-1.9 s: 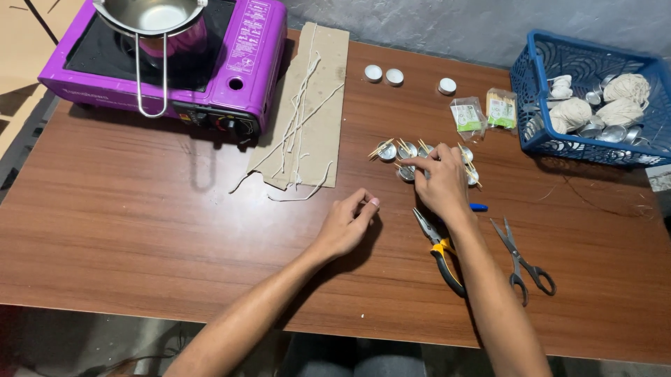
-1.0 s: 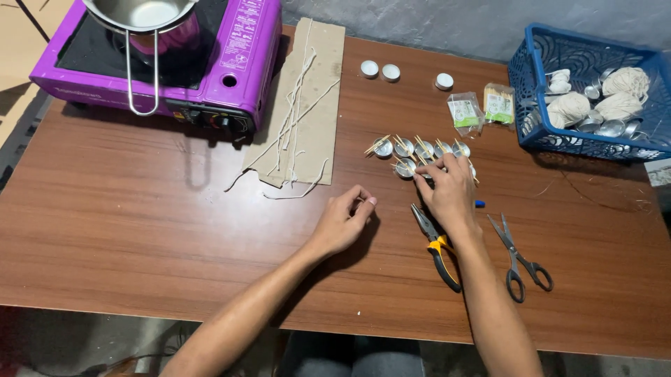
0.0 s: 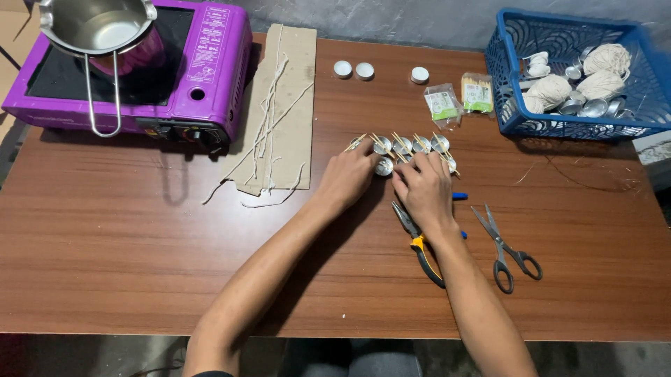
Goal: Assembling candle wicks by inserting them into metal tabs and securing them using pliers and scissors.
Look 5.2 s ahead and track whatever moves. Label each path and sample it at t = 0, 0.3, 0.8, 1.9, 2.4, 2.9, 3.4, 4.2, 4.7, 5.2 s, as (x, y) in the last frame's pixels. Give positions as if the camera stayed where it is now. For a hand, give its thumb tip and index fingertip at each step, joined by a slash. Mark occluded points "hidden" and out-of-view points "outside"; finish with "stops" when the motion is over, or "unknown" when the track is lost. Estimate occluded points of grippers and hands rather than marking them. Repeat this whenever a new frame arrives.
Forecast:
black-handled scissors: (503, 248) (503, 248) (503, 248) (503, 248) (503, 248) (503, 248) (503, 248) (510, 258) (526, 265) (369, 253)
white wick string: (286, 197) (286, 197) (286, 197) (286, 197) (286, 197) (293, 179) (298, 181) (320, 204) (322, 205) (326, 212)
left hand: (372, 164)/(377, 164) (373, 160)/(379, 163) (373, 159)/(376, 163) (378, 173)/(371, 166) (332, 192)/(329, 187) (286, 177)/(283, 170) (290, 179)/(287, 178) (334, 200)/(332, 205) (337, 199)/(337, 205) (343, 206)/(341, 211)
right hand: (397, 172)/(398, 171) (397, 172)/(399, 173) (397, 175)/(398, 174) (398, 176)/(401, 172) (444, 162)/(445, 152) (418, 251)/(433, 237) (404, 261)/(425, 237) (515, 284)/(537, 269) (514, 311)/(511, 285) (362, 278)/(369, 272)

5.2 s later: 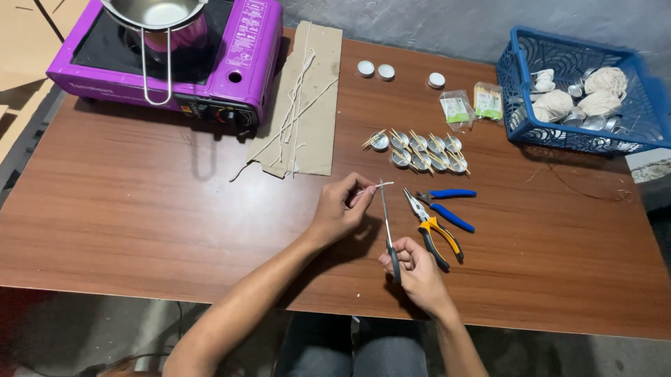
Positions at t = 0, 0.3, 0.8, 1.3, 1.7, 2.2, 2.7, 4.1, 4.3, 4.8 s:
black-handled scissors: (389, 239) (389, 234) (388, 237) (391, 235) (392, 235) (393, 233) (399, 227) (401, 226) (401, 226) (520, 256)
white wick string: (362, 192) (365, 194) (367, 196) (362, 201) (363, 202) (356, 206) (346, 191) (328, 177) (327, 177) hidden
left hand: (374, 190)/(371, 195) (377, 197)/(376, 197) (376, 200)/(372, 201) (379, 206)/(376, 205) (380, 203)/(374, 204) (381, 207)/(376, 203) (365, 186)/(363, 183) (349, 174)/(348, 171) (347, 172)/(346, 170) (314, 151)/(315, 153)
right hand: (382, 260)/(388, 257) (381, 253)/(386, 254) (380, 254)/(385, 260) (384, 250)/(394, 266) (385, 249)/(395, 265) (385, 243)/(397, 264) (413, 227)/(398, 258) (411, 224)/(385, 252) (414, 224)/(385, 253) (511, 278)/(526, 277)

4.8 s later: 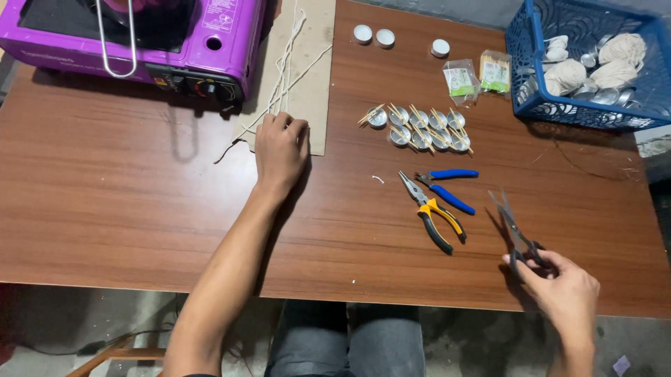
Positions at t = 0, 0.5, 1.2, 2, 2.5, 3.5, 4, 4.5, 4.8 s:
black-handled scissors: (517, 237) (534, 230) (513, 198) stops
left hand: (303, 128)/(305, 130) (313, 136)/(314, 131) (330, 145)/(330, 139) stops
right hand: (508, 261)/(523, 259) (523, 247)/(549, 243) (520, 140)/(514, 130) (487, 115)/(488, 97) (487, 111)/(488, 94) (495, 110)/(490, 102) (492, 114)/(494, 98) (495, 109)/(500, 109) (496, 108)/(499, 109)

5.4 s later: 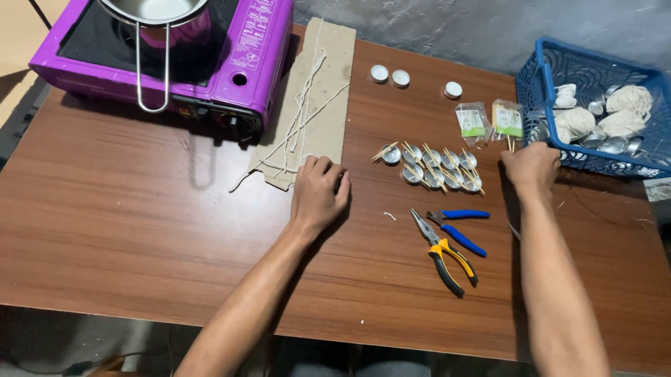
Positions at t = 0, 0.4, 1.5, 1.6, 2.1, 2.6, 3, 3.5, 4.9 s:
yellow and black needle-nose pliers: (439, 247) (439, 247) (439, 247) (439, 247) (439, 247) (439, 247) (439, 247) (453, 253) (515, 250)
blue-handled wire cutters: (453, 223) (453, 223) (453, 223) (453, 223) (453, 223) (453, 223) (453, 223) (457, 224) (531, 230)
pair of wooden toothpicks: (511, 143) (507, 153) (498, 159) (499, 159) (432, 202) (399, 217) (375, 182) (375, 182) (391, 211)
left hand: (346, 174)/(342, 175) (346, 178)/(345, 176) (346, 178)/(345, 177) (346, 178)/(345, 176) (365, 190)/(367, 177) (392, 224)/(399, 218) (362, 190)/(364, 186) (359, 190)/(361, 190) (378, 211)/(383, 207)
right hand: (509, 154)/(517, 162) (527, 161)/(520, 164) (494, 172)/(502, 165) (496, 171)/(500, 167) (439, 204)/(439, 200) (405, 217)/(403, 212) (427, 248)/(452, 240) (444, 263)/(465, 255) (404, 209)/(398, 204)

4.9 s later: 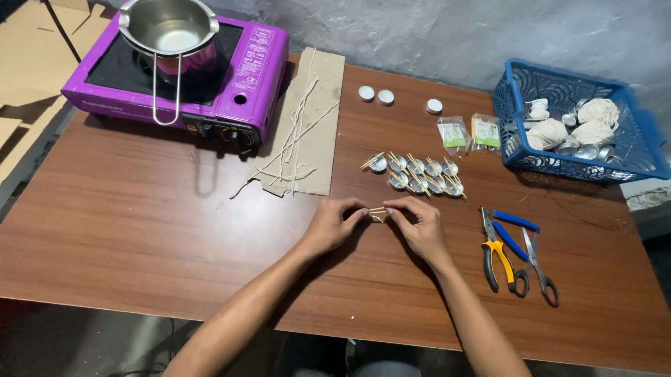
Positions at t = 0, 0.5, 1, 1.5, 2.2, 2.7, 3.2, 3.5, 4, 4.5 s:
short white wick piece: (377, 218) (377, 218) (377, 218) (377, 218) (399, 211) (401, 210) (388, 215) (387, 216) (386, 223) (384, 228)
pair of wooden toothpicks: (376, 210) (379, 211) (383, 212) (383, 215) (381, 206) (386, 212) (385, 214) (385, 215) (380, 224) (378, 228)
left hand: (365, 211)/(370, 207) (365, 209)/(370, 205) (371, 216)/(376, 211) (370, 219)/(372, 218) (368, 214)/(373, 216) (369, 219)/(374, 221) (370, 220)/(374, 223) (369, 220)/(373, 225) (366, 225)/(366, 230) (367, 228)/(367, 232)
right hand: (388, 208)/(382, 204) (393, 214)/(388, 205) (393, 214)/(390, 209) (394, 214)/(392, 208) (404, 211)/(401, 212) (404, 208)/(401, 205) (389, 217)/(387, 214) (389, 217)/(388, 210) (388, 225)/(383, 218) (388, 230)/(384, 228)

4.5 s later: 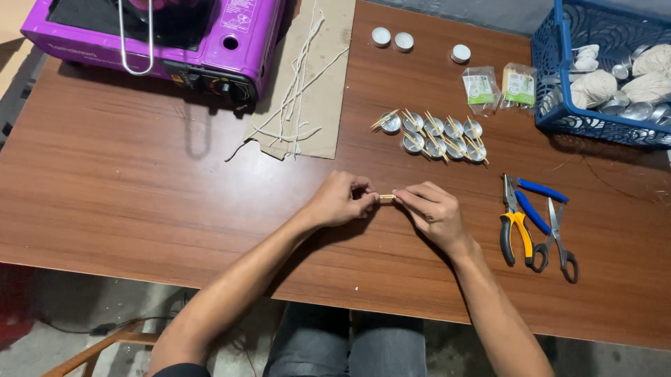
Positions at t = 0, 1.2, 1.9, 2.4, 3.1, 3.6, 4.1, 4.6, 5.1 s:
short white wick piece: (393, 197) (394, 194) (394, 195) (396, 196) (394, 196) (393, 194) (402, 196) (465, 209) (498, 222)
pair of wooden toothpicks: (386, 197) (393, 194) (394, 195) (395, 196) (393, 196) (392, 194) (408, 193) (471, 207) (500, 219)
thin copper wire piece: (559, 165) (559, 165) (559, 165) (559, 165) (559, 165) (559, 165) (535, 167) (515, 167) hidden
left hand: (374, 196)/(374, 201) (384, 203)/(388, 200) (386, 204)/(388, 204) (383, 206)/(390, 198) (377, 208)/(388, 195) (382, 206)/(389, 196) (399, 207)/(398, 202) (458, 215)/(456, 219) (490, 228)/(492, 228)
right hand: (397, 199)/(393, 197) (399, 194)/(395, 192) (397, 196)/(394, 195) (398, 198)/(396, 196) (397, 196)/(395, 194) (397, 196)/(393, 191) (566, 177)/(562, 154) (527, 207)/(521, 197) (502, 224)/(505, 220)

